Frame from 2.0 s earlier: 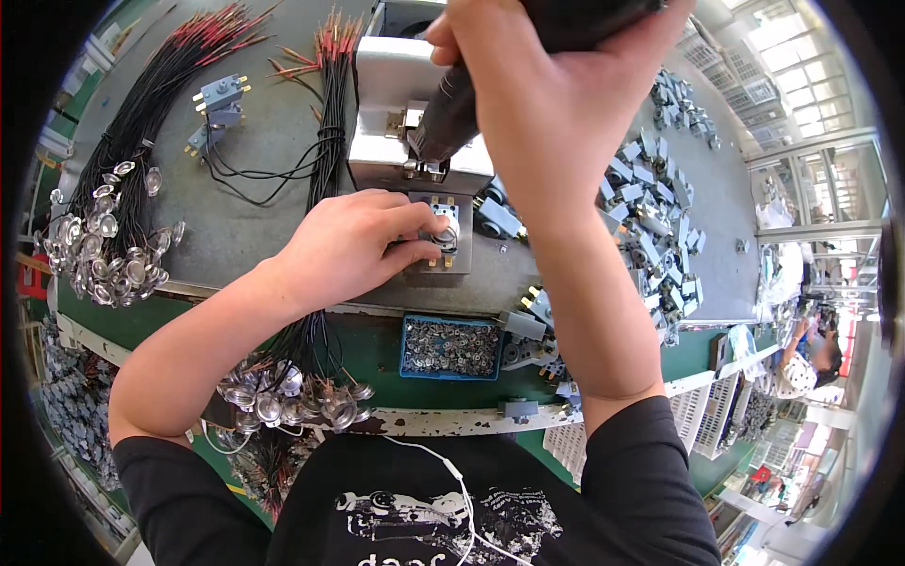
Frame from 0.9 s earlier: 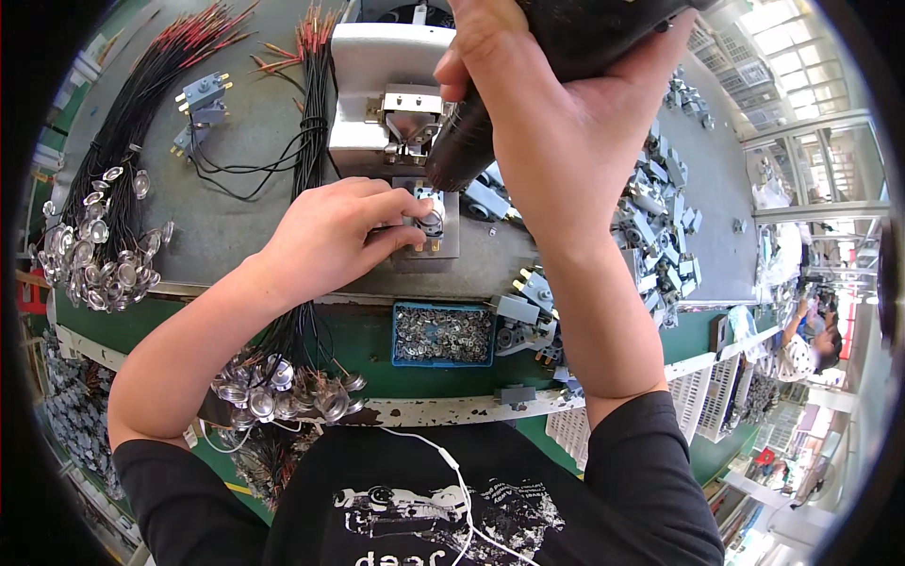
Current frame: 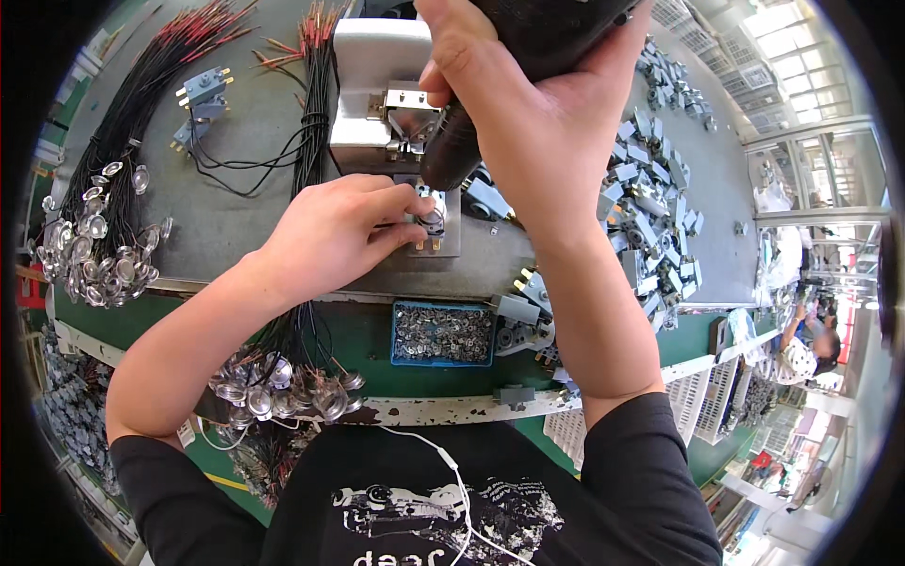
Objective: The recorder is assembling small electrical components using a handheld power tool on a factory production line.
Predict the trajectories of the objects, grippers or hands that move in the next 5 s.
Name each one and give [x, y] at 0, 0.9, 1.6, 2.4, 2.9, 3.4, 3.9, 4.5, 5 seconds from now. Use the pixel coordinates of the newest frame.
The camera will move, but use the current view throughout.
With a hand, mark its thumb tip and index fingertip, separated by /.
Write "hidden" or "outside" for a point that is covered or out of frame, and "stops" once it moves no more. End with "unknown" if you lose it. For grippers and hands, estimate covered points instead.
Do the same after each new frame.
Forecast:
black electric screwdriver: [516, 68] [557, 96] [602, 34] [621, 75] [658, 126] [634, 114] [626, 113] [666, 74] [582, 45]
blue-gray thermostat housing: [431, 219] [431, 216] [435, 213] [438, 211] [436, 223] [436, 219] [433, 224] [427, 232] [258, 52]
left hand: [417, 236]/[418, 212] [418, 242]/[431, 207] [428, 348]/[437, 339] [423, 240]/[421, 230] [429, 238]/[427, 209] [427, 236]/[434, 193] [429, 239]/[430, 197] [404, 261]/[431, 219] [237, 74]/[242, 42]
right hand: [422, 13]/outside [536, 66]/[631, 14] outside outside [527, 60]/[554, 47] [478, 85]/[501, 61] [402, 116]/[425, 73] [627, 4]/outside [549, 234]/[544, 199]

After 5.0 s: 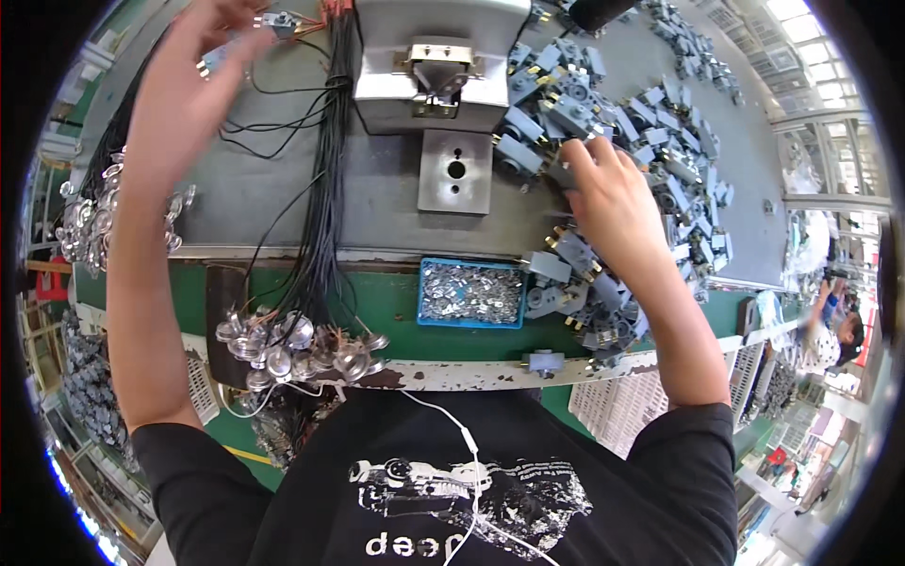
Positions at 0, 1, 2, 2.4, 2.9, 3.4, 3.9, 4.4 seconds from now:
blue-gray thermostat housing: [564, 170] [468, 176] [457, 165] stops
metal sensor disc with black lead: hidden [233, 312] [371, 318] [523, 270] [548, 179] [488, 225] [498, 208] [445, 191]
left hand: [259, 42]/[262, 13] [262, 231]/[284, 178] [384, 262]/[422, 242] [421, 223]/[452, 202] [426, 191]/[439, 173] [413, 208]/[436, 196] [425, 215]/[454, 203] [426, 228]/[431, 209]
right hand: [577, 196]/[571, 160] [466, 191]/[458, 153] [481, 198]/[471, 159] [468, 273]/[455, 235] [521, 206]/[523, 146] [494, 211]/[465, 197] [495, 229]/[477, 177] [524, 196]/[521, 167]

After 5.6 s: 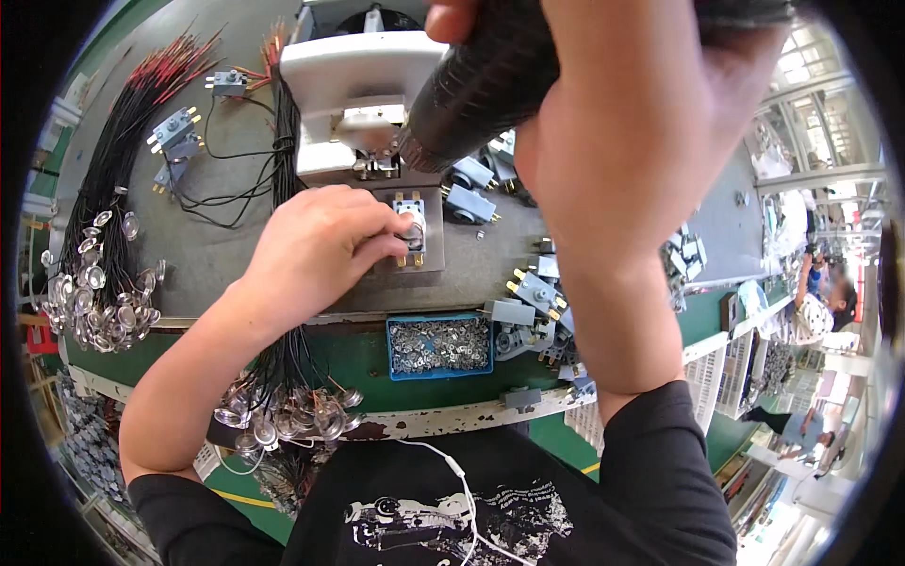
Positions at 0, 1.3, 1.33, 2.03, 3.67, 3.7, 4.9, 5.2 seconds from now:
black electric screwdriver: [552, 50] [450, 52] [464, 53] [463, 68] [544, 18] [538, 5] [617, 126] [605, 124]
metal sensor disc with black lead: [412, 231] [394, 237] [392, 239] [398, 235] [390, 251] [390, 251] [404, 251] [399, 256]
left hand: [400, 248]/[398, 228] [404, 255]/[399, 232] [404, 256]/[398, 232] [396, 253]/[394, 227] [434, 368]/[438, 362] [436, 368]/[440, 361] [410, 252]/[397, 238] [412, 251]/[399, 227]
right hand: outside outside outside [328, 39]/outside unknown

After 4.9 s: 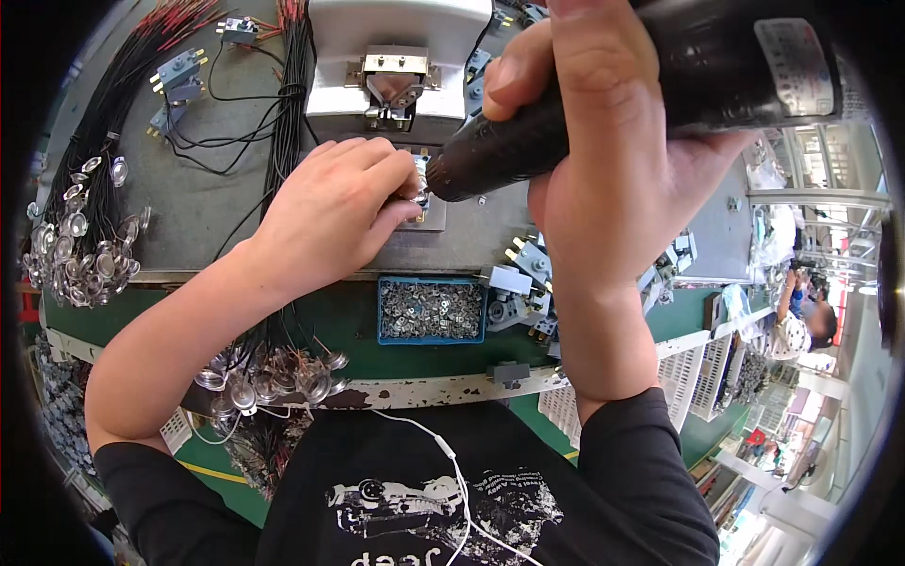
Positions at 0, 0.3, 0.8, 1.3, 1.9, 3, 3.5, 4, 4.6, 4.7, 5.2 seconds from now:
black electric screwdriver: [643, 92] [632, 89] [583, 49] [527, 71] [586, 47] stops
blue-gray thermostat housing: [419, 187] [417, 193] [416, 197] [421, 198] [334, 26] [196, 91] stops
blue-gray thermostat housing: hidden hidden hidden hidden hidden [402, 199] [419, 191] [416, 180] stops
metal sensor disc with black lead: [420, 190] [415, 194] [402, 194] [389, 200] hidden hidden hidden hidden hidden hidden hidden
bundle of black leads with metal discs: [279, 323] [279, 323] [279, 323] [279, 323] [279, 323] [279, 323] [279, 323] [279, 323] [237, 310] [246, 316] [255, 311]
left hand: [410, 209]/[399, 192] [413, 208]/[403, 181] [409, 209]/[410, 166] [413, 215]/[414, 170] [268, 66]/[271, 30] [264, 199]/[251, 225] [251, 275]/[245, 276] [234, 258]/[229, 267] [211, 216]/[214, 227] [210, 210]/[214, 221] [245, 241]/[245, 221]
right hand: [437, 32]/outside [426, 44]/outside [406, 62]/[428, 22] outside [559, 91]/[636, 54] [409, 188]/[392, 173] [443, 216]/[403, 169] [343, 279]/[285, 253] [322, 305]/[294, 304] [338, 311]/[312, 314] [324, 317]/[289, 306]

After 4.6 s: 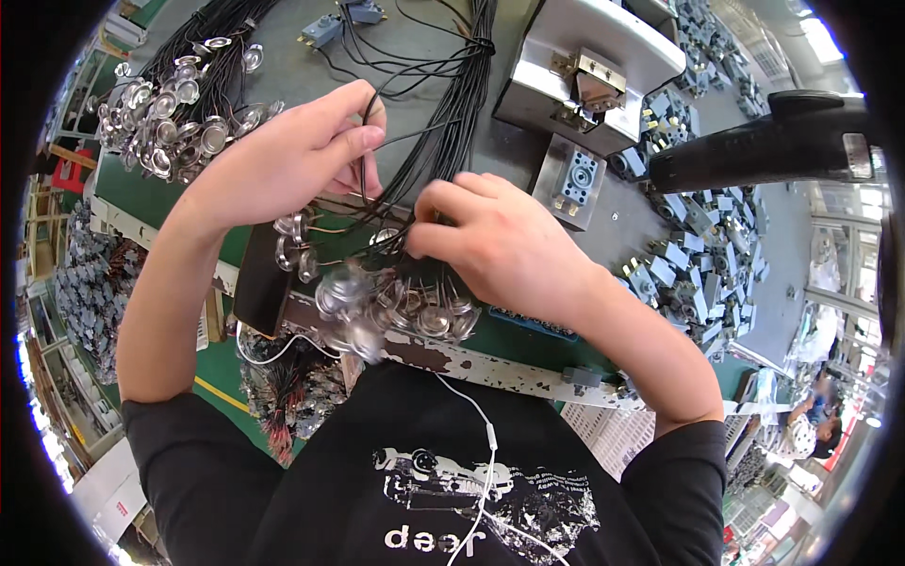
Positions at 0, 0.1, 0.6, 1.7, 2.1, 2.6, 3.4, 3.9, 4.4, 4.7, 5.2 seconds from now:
metal sensor disc with black lead: hidden hidden hidden [482, 292] [557, 258] [626, 226] [653, 193] [627, 242] [569, 257] [560, 240] [573, 186]
bundle of black leads with metal discs: [403, 226] [409, 237] [405, 237] [440, 249] stops
left hand: [378, 130]/[371, 143] [378, 124]/[373, 137] [414, 166]/[416, 148] [480, 177]/[464, 105] [504, 191]/[541, 176] [496, 174]/[514, 165] [554, 202]/[560, 184] [550, 206]/[581, 210] [514, 257]/[538, 274] [513, 256]/[546, 236] [555, 194]/[558, 177]
right hand: [452, 257]/[428, 247] [467, 269]/[444, 263] [448, 270]/[418, 248] [482, 278]/[484, 191] [603, 245]/[601, 201] [603, 240]/[601, 193] [649, 208]/[649, 164] [616, 261]/[605, 204] [574, 268]/[554, 239] [588, 244]/[607, 202] unknown

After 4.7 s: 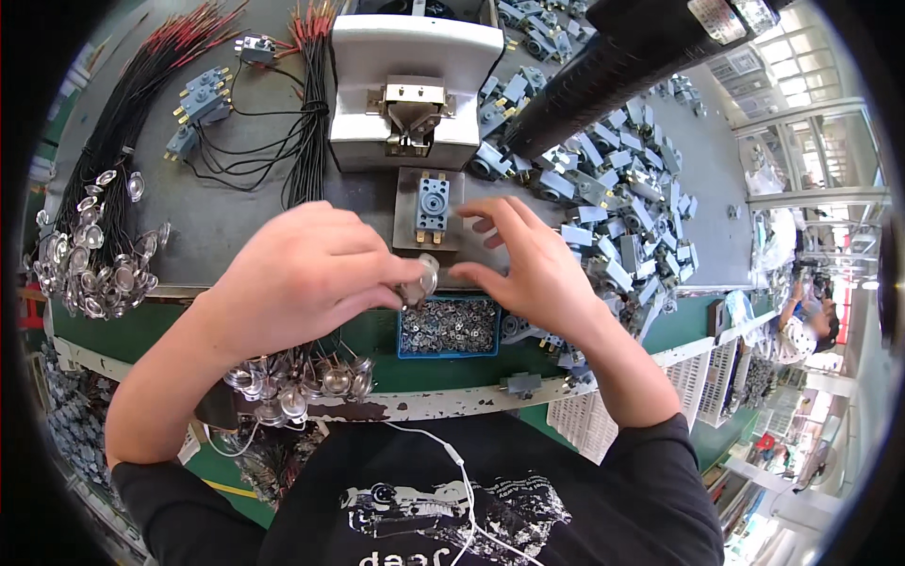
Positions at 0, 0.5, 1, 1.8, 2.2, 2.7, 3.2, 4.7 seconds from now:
black electric screwdriver: [629, 59] [629, 59] [577, 39] [437, 10] [425, 41] [522, 65] [503, 67] [604, 88]
metal sensor disc with black lead: [421, 276] [448, 209] [441, 203] [430, 206] [434, 204] [437, 208] stops
left hand: [384, 306]/[403, 279] [412, 229]/[410, 210] [420, 232]/[412, 206] [424, 235]/[415, 208] [422, 238]/[414, 210] [419, 237]/[412, 209] [419, 236]/[410, 209] [425, 338]/[423, 335]
right hand: [462, 262]/[467, 216] [691, 26]/[754, 32] outside outside outside outside [416, 13]/outside [598, 57]/[681, 14]

